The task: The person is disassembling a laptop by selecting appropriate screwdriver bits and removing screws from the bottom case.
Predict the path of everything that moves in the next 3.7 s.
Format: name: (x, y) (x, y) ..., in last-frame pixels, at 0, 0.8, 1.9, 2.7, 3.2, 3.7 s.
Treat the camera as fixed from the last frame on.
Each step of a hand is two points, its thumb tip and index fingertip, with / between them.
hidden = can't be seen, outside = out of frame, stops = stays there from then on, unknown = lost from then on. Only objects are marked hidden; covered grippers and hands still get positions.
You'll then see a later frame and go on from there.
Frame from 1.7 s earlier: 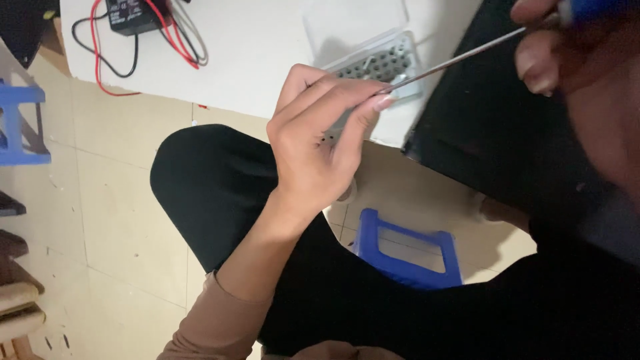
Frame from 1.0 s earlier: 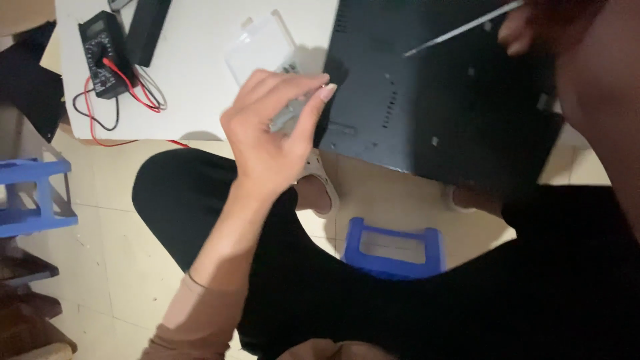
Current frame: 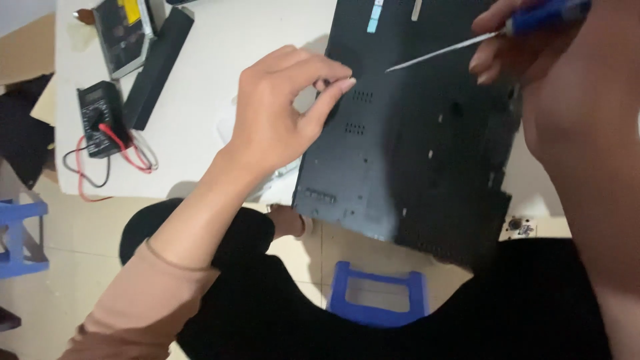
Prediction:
blue-handled screwdriver: (502, 32) (543, 32) (597, 54) (566, 53) (531, 56) (511, 50)
tiny silver screw: (353, 78) (360, 57) (432, 77) stops
left hand: (351, 79)/(351, 78) (356, 57)/(356, 54) (427, 75)/(429, 77) (436, 109)/(426, 82) (440, 122)/(417, 91) (439, 123)/(416, 95)
right hand: (594, 3)/(500, 20) outside/(568, 9) outside/(611, 38) (634, 17)/(573, 25) outside/(506, 58) outside/(495, 52)

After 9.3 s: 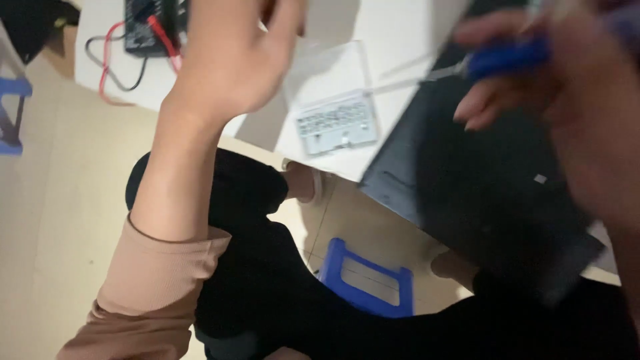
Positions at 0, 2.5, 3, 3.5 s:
blue-handled screwdriver: (468, 67) (630, 32) outside outside
right hand: (576, 19)/(504, 36) outside outside outside

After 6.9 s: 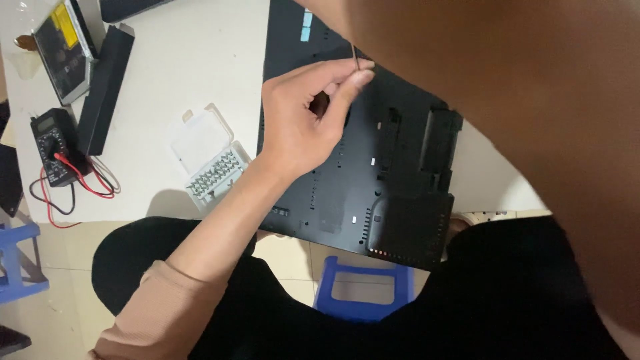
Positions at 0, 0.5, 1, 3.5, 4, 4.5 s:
blue-handled screwdriver: (354, 52) (348, 44) (345, 13) (379, 26) (368, 31) (375, 35)
left hand: (360, 75)/(370, 66) (354, 73)/(365, 81) (361, 84)/(363, 92) (362, 91)/(371, 75) (363, 89)/(369, 77) (353, 89)/(370, 81)

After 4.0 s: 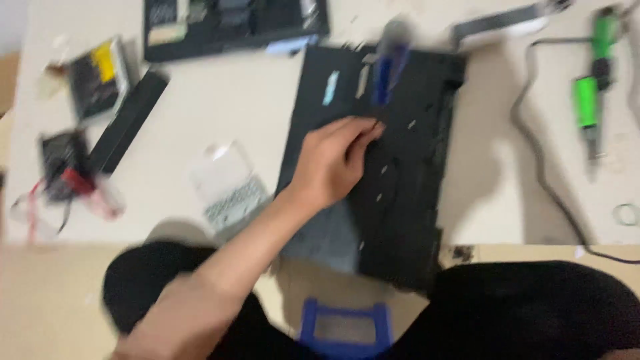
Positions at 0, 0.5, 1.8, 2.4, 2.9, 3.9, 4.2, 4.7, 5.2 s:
blue-handled screwdriver: (383, 92) (396, 96) (406, 94) (424, 77) (402, 83) (400, 187) (442, 187) (382, 201) (373, 205)
left hand: (376, 132)/(380, 124) (369, 131)/(382, 127) (376, 170)/(369, 132) (378, 153)/(372, 134) (279, 140)/(264, 170) (234, 231)/(173, 183) (228, 230)/(187, 194) (228, 225)/(193, 194) (224, 223)/(184, 200)

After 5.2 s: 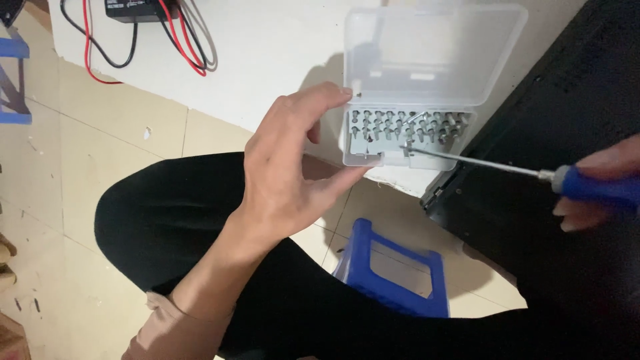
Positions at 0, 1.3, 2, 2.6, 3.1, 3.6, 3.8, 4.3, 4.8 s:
blue-handled screwdriver: (552, 177) (569, 128) (550, 119) (535, 127) outside outside outside hidden outside
clear plastic screwdriver bit case: (418, 105) (405, 92) (407, 78) stops
tiny dark screw: hidden (392, 128) (386, 137) (386, 141) (385, 118) outside outside outside hidden
left hand: (374, 151)/(341, 99) (391, 171)/(350, 94) (384, 146)/(382, 135) (381, 146)/(376, 142) (384, 129)/(381, 130) outside/(608, 138) outside outside outside
right hand: (584, 158)/(538, 171) (634, 98)/(595, 90) outside/(583, 100) outside/(572, 93) unknown

